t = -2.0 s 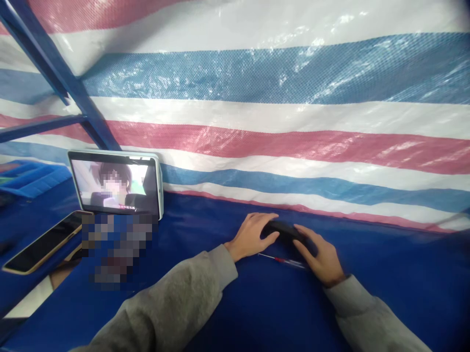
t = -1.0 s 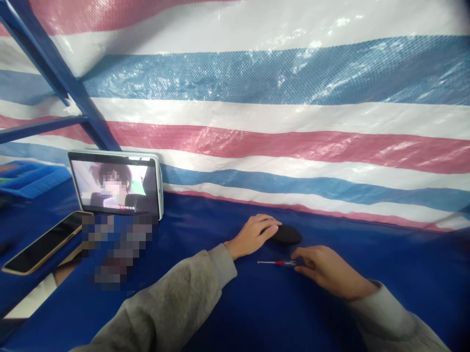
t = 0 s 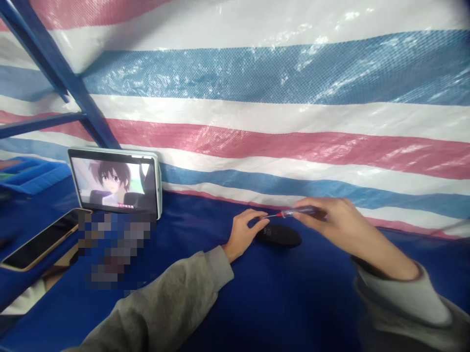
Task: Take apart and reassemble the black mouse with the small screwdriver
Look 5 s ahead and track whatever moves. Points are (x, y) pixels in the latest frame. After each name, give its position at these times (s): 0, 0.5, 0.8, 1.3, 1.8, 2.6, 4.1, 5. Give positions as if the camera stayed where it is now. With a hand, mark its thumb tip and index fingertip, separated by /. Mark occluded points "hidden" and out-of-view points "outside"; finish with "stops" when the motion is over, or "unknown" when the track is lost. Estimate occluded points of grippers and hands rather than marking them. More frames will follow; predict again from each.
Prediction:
black computer mouse: (279, 236) (279, 236) (279, 236) (279, 236) (279, 236) (281, 239) (286, 243) (287, 243)
small screwdriver with red and clear handle: (289, 213) (290, 214) (290, 214) (288, 212) (289, 209) (308, 220) (311, 229) (313, 230)
left hand: (267, 220)/(269, 216) (269, 221)/(271, 221) (268, 220)/(270, 219) (266, 220)/(268, 221) (271, 226)/(270, 215) (281, 248)/(288, 235) (280, 251)/(291, 237) (280, 252)/(292, 239)
right hand: (293, 213)/(292, 214) (294, 214)/(294, 217) (296, 213)/(296, 216) (295, 212)/(295, 210) (298, 202)/(301, 203) (304, 209)/(314, 220) (314, 214)/(308, 216) (317, 219)/(310, 218)

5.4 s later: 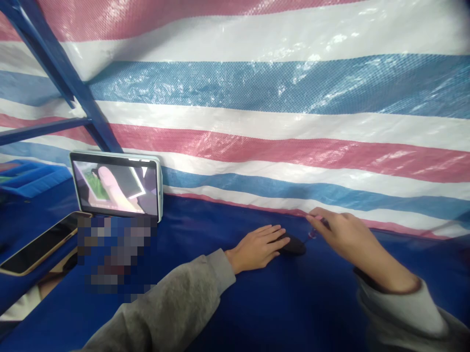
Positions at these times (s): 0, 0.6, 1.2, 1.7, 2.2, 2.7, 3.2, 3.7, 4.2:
right hand: (308, 217)/(309, 220) (318, 224)/(310, 222) (312, 222)/(309, 222) (309, 219)/(308, 219) (316, 221)/(308, 220) (308, 214)/(313, 224) stops

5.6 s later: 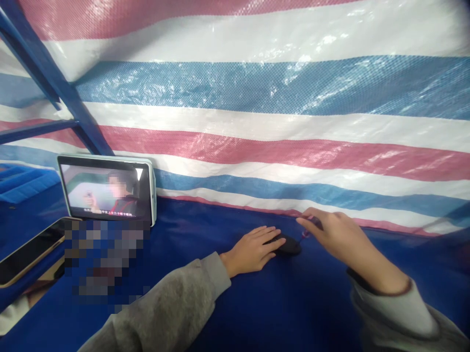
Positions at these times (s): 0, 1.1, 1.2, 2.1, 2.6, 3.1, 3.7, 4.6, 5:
right hand: (299, 219)/(302, 221) (301, 217)/(302, 222) (307, 218)/(303, 221) (308, 222)/(301, 220) (308, 221)/(301, 220) stops

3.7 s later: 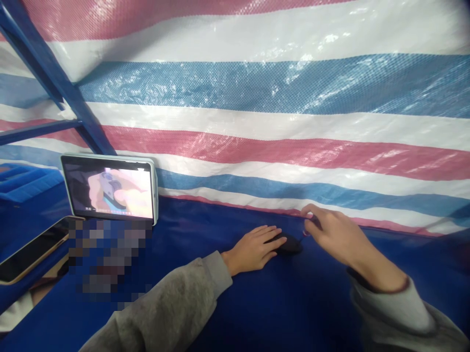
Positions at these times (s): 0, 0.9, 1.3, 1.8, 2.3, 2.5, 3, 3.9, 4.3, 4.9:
black computer mouse: (283, 243) (282, 243) (282, 243) (282, 243) (282, 243) (282, 243) (282, 243) (280, 240) (276, 234) (275, 235)
small screwdriver with red and clear handle: (306, 230) (308, 230) (308, 231) (307, 230) (306, 230) (307, 231) (306, 230) (302, 248) (276, 272) (266, 270)
left hand: (277, 254)/(286, 240) (277, 254)/(287, 240) (277, 254)/(287, 240) (277, 254)/(287, 240) (277, 254)/(287, 240) (277, 254)/(287, 240) (277, 254)/(287, 240) (272, 252)/(285, 236) (273, 241)/(279, 227) (266, 228)/(270, 226)
right hand: (307, 219)/(302, 218) (310, 220)/(303, 217) (307, 218)/(303, 219) (305, 215)/(304, 222) (308, 217)/(302, 220) (304, 213)/(303, 219) (302, 213)/(301, 218) (304, 232)/(299, 232) (287, 270)/(280, 267) (285, 238)/(283, 227)

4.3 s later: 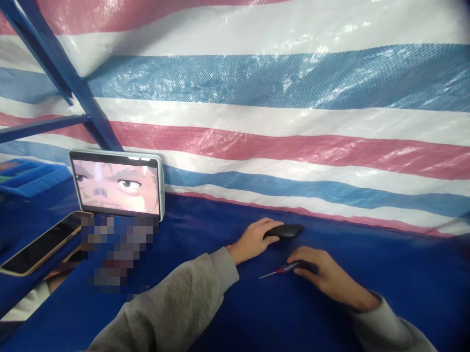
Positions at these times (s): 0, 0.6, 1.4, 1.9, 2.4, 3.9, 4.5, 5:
small screwdriver with red and clear handle: (283, 269) (273, 268) stops
left hand: (280, 238)/(286, 224) (273, 225)/(277, 223) (272, 231)/(276, 227) (273, 231)/(276, 230) (268, 230)/(274, 234) (272, 233)/(275, 234) stops
right hand: (294, 267)/(288, 265) (292, 236)/(290, 225) (284, 240)/(282, 226) (284, 238)/(282, 226) (285, 239)/(283, 227) stops

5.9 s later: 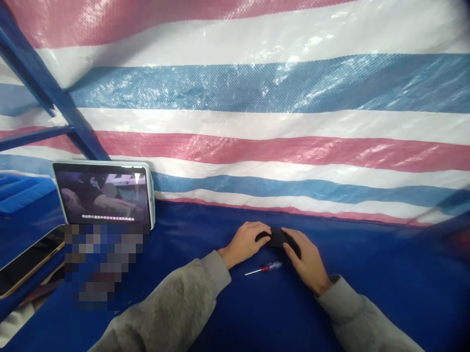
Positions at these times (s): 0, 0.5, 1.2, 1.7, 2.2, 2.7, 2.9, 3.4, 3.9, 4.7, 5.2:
small screwdriver with red and clear handle: (264, 269) (264, 269) (264, 269) (264, 269) (264, 269) (264, 269) (264, 269) (296, 255) (310, 216) (304, 225) (306, 227)
left hand: (271, 239)/(274, 236) (270, 237)/(272, 236) (271, 237)/(272, 237) (272, 238)/(276, 231) (276, 245)/(274, 229) (276, 247)/(280, 229) (275, 246)/(278, 228) (275, 245)/(278, 228) (276, 248)/(284, 237) stops
right hand: (286, 244)/(282, 232) (285, 244)/(280, 231) (286, 244)/(283, 229) (285, 245)/(280, 228) (289, 248)/(284, 227) (298, 237)/(292, 227) (291, 252)/(284, 247) (297, 252)/(296, 253) (307, 214)/(311, 218) (303, 217)/(305, 222) (307, 215)/(302, 216)

